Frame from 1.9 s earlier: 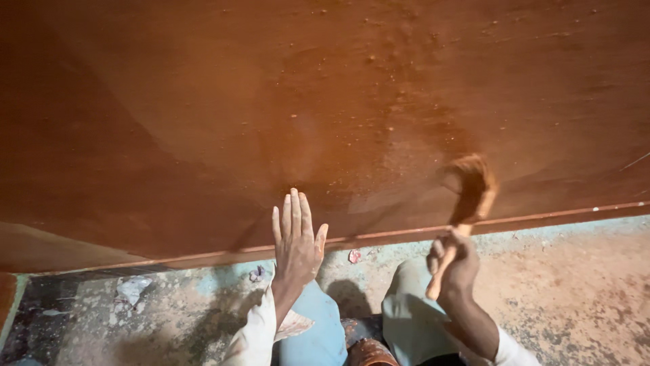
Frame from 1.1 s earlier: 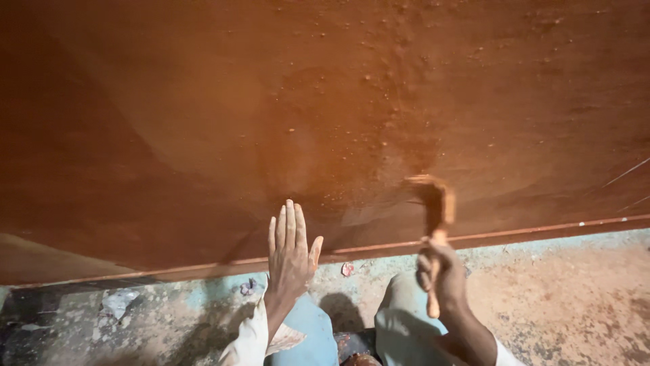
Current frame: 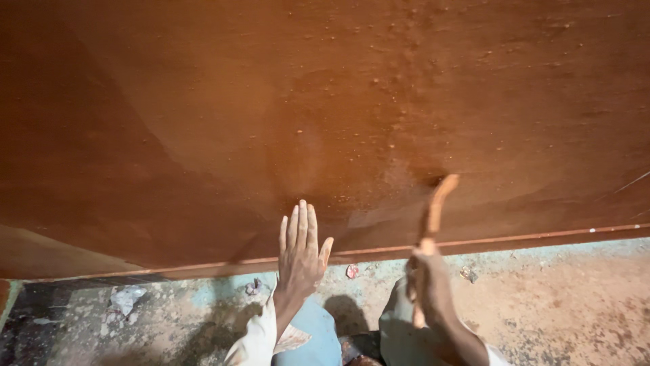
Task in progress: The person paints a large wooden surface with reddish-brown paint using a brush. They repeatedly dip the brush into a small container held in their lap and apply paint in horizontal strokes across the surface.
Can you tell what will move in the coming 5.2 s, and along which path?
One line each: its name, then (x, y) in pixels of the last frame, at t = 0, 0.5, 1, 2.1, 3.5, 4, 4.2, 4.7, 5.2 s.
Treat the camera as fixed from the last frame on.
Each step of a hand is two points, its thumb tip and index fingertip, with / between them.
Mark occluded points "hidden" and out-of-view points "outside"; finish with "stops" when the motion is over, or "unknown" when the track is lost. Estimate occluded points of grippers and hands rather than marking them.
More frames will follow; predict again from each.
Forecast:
wide paintbrush with wooden handle: (430, 238) (407, 235) (389, 258) (361, 269) (364, 255) (458, 235) (378, 243) (475, 239) (365, 271)
right hand: (414, 255)/(415, 258) (400, 253)/(392, 251) (375, 279)/(382, 280) (362, 280)/(354, 283) (371, 303)/(376, 259) (430, 255)/(454, 232) (380, 292)/(385, 250) (447, 254)/(484, 236) (362, 312)/(367, 276)

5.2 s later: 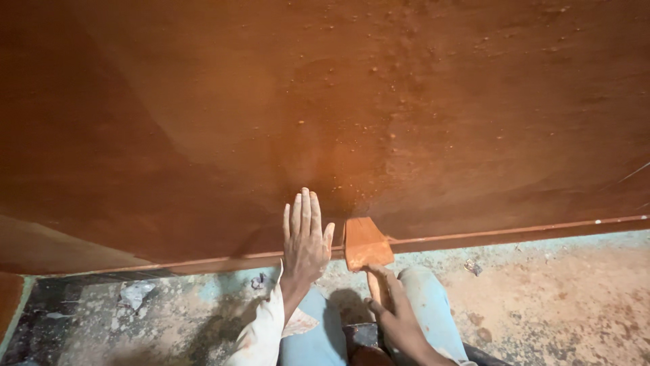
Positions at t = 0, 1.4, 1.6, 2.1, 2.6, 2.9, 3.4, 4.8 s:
wide paintbrush with wooden handle: (371, 260) (387, 211) (369, 251) (408, 234) (406, 235) (410, 233) (423, 232) (491, 237)
left hand: (333, 225)/(311, 194) (335, 225)/(314, 192) (334, 223)/(312, 192) (320, 223)/(291, 192) (325, 223)/(300, 191) (329, 225)/(308, 195) stops
right hand: (367, 301)/(372, 266) (380, 263)/(385, 230) (362, 278)/(362, 253) (407, 259)/(399, 258) (402, 261)/(397, 271) (409, 256)/(395, 251) (422, 253)/(413, 246) (469, 245)/(468, 241)

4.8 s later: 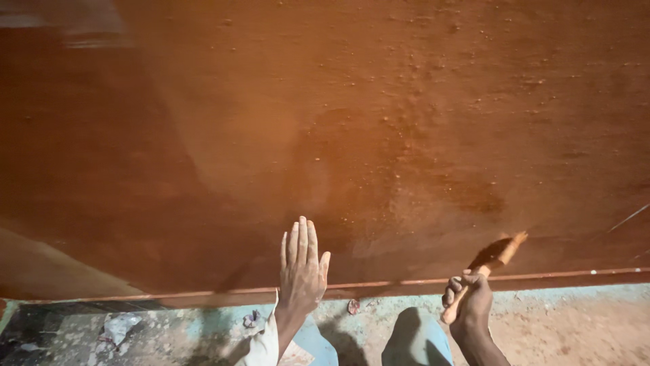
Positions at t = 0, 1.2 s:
wide paintbrush with wooden handle: (485, 269) (377, 280)
right hand: (465, 277)/(464, 273) (382, 306)/(363, 295)

